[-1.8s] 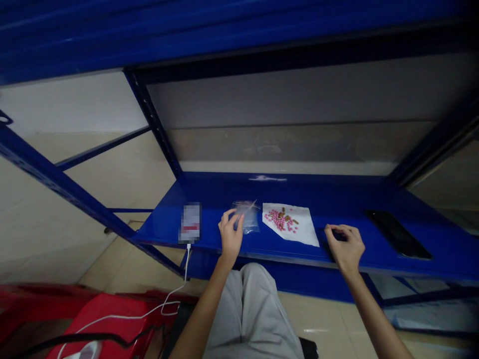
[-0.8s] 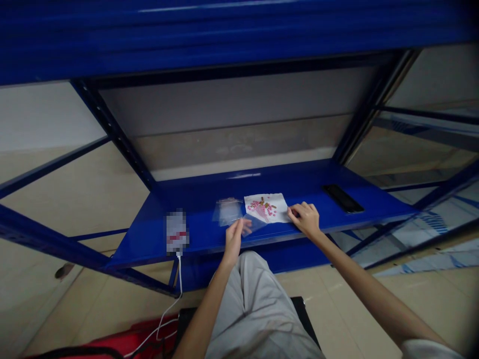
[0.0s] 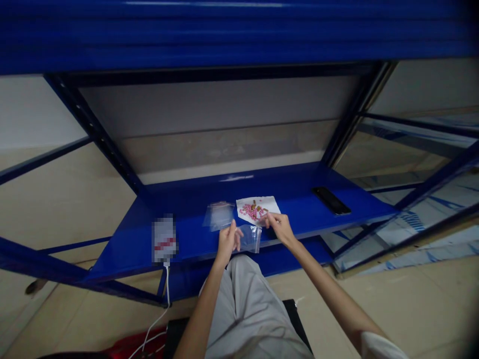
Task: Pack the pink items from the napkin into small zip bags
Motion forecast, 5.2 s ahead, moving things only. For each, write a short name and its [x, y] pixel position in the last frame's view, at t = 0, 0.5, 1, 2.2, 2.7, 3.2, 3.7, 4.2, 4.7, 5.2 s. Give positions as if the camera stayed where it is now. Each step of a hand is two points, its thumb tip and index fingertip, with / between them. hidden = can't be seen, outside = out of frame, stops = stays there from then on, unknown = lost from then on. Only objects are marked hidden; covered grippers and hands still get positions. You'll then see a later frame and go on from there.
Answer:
small clear zip bag: [249, 238] [246, 233] [251, 226] [246, 270] [243, 281] [241, 279] [238, 257] [241, 260] [234, 254] [239, 259]
left hand: [236, 221]/[243, 236] [231, 220]/[244, 232] [239, 223]/[237, 225] [246, 274]/[245, 282] [242, 280]/[241, 294] [246, 275]/[248, 282] [249, 264]/[240, 237] [254, 269]/[242, 239] [245, 258]/[229, 232] [250, 262]/[234, 237]
right hand: [267, 212]/[261, 222] [259, 230]/[254, 224] [261, 227]/[260, 220] [245, 277]/[245, 254] [253, 282]/[252, 264] [251, 280]/[239, 270] [267, 229]/[265, 229] [264, 201]/[262, 201] [250, 224]/[247, 223] [259, 223]/[253, 219]

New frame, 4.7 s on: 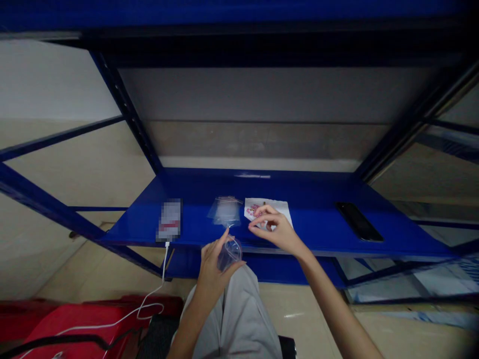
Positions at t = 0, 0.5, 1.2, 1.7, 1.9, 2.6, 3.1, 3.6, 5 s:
left hand: [241, 261]/[229, 230] [245, 267]/[233, 236] [242, 265]/[227, 234] [248, 258]/[236, 232] [248, 258]/[236, 233] [251, 259]/[239, 233] [250, 261]/[238, 235] [249, 258]/[237, 233] [225, 248]/[226, 227]
right hand: [252, 227]/[250, 225] [262, 229]/[257, 222] [275, 219]/[275, 218] [263, 226]/[259, 222] [274, 226]/[272, 222] [252, 239]/[251, 236] [276, 223]/[275, 220] [266, 227]/[265, 224] [276, 223]/[277, 221]

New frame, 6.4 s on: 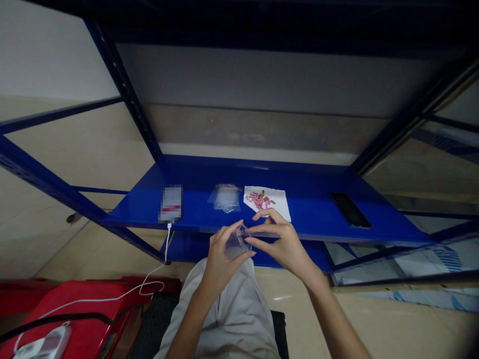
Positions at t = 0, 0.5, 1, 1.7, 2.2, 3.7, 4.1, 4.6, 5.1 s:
small clear zip bag: [238, 242] [234, 244] [237, 239] [233, 260] [223, 285] [247, 214] [245, 215] [243, 213] [238, 216]
stack of clear zip bags: [226, 197] [226, 197] [226, 197] [226, 197] [226, 197] [223, 193] [220, 193] [209, 193] [207, 194]
left hand: [253, 251]/[243, 222] [247, 251]/[238, 222] [248, 243]/[239, 218] [245, 265]/[232, 232] [219, 270]/[222, 270] [240, 197]/[240, 185] [231, 200]/[233, 192] [220, 197]/[219, 187] [238, 202]/[238, 201]
right hand: [250, 238]/[247, 232] [278, 204]/[278, 202] [258, 229]/[255, 227] [245, 259]/[242, 241] [236, 280]/[233, 262] [251, 203]/[251, 204] [250, 205]/[250, 206] [247, 203]/[247, 204] [243, 204]/[242, 206]

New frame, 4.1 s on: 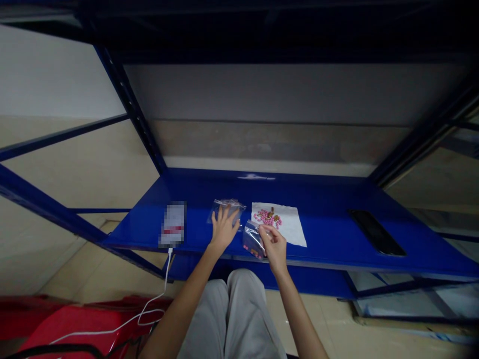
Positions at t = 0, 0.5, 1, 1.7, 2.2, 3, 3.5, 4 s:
stack of clear zip bags: [225, 211] [214, 214] stops
left hand: [238, 221]/[240, 210] [225, 218]/[224, 206] [245, 225]/[246, 223] [244, 224]/[247, 225] [243, 225]/[245, 226] [242, 222]/[245, 223] [239, 222]/[243, 225] [239, 222]/[243, 228]
right hand: [259, 229]/[259, 229] [256, 226]/[255, 226] [252, 228]/[250, 229] [253, 225]/[252, 227] [250, 227]/[249, 227] stops

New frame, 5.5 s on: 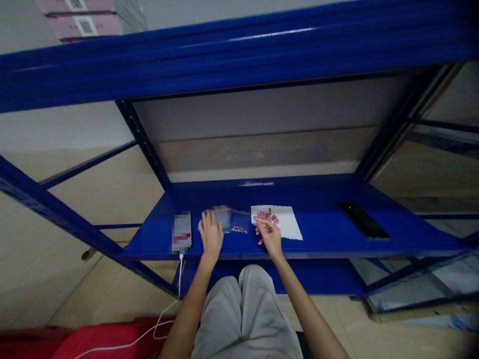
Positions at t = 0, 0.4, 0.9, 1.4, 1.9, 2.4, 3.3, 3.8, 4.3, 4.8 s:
small clear zip bag: [220, 218] [216, 221] [243, 251] [233, 280] [240, 313] [246, 287] [254, 272] [254, 295] [244, 294] [233, 260]
left hand: [220, 221]/[215, 212] [213, 224]/[215, 221] [232, 252]/[234, 253] [228, 280]/[216, 269] [246, 318]/[249, 336] [246, 293]/[253, 298] [250, 275]/[254, 281] [255, 311]/[260, 309] [243, 302]/[240, 276] [237, 265]/[227, 246]
right hand: [258, 223]/[256, 221] [257, 224]/[255, 222] [251, 241]/[247, 242] [252, 285]/[246, 271] [252, 338]/[246, 301] [255, 297]/[253, 276] [266, 269]/[261, 274] [260, 296]/[248, 303] [264, 277]/[257, 272] [277, 226]/[278, 227]

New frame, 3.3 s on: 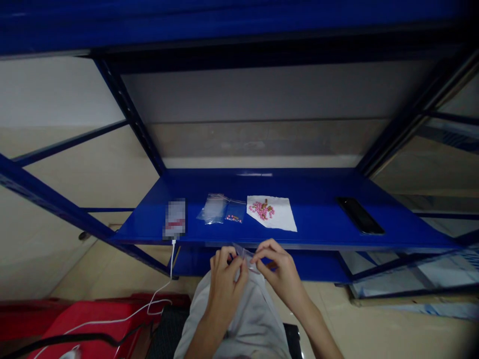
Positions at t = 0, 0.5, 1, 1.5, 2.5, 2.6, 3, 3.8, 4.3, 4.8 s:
small clear zip bag: [245, 261] [244, 283] [233, 282] [225, 248] [242, 222] [241, 220] [249, 216] stops
left hand: [241, 264]/[244, 269] [244, 299]/[249, 297] [232, 289]/[230, 264] [229, 253]/[219, 234] [241, 219]/[238, 209] [240, 216]/[240, 207] [249, 221]/[244, 209] [245, 219]/[243, 216] [249, 221]/[243, 214] [250, 222]/[245, 214]
right hand: [258, 259]/[252, 264] [249, 285]/[237, 291] [255, 267]/[249, 262] [272, 217]/[273, 218] [276, 214]/[277, 213] [274, 215]/[275, 214] [268, 210]/[267, 209] [279, 211]/[279, 208] [275, 210]/[277, 212] [255, 218]/[253, 215]

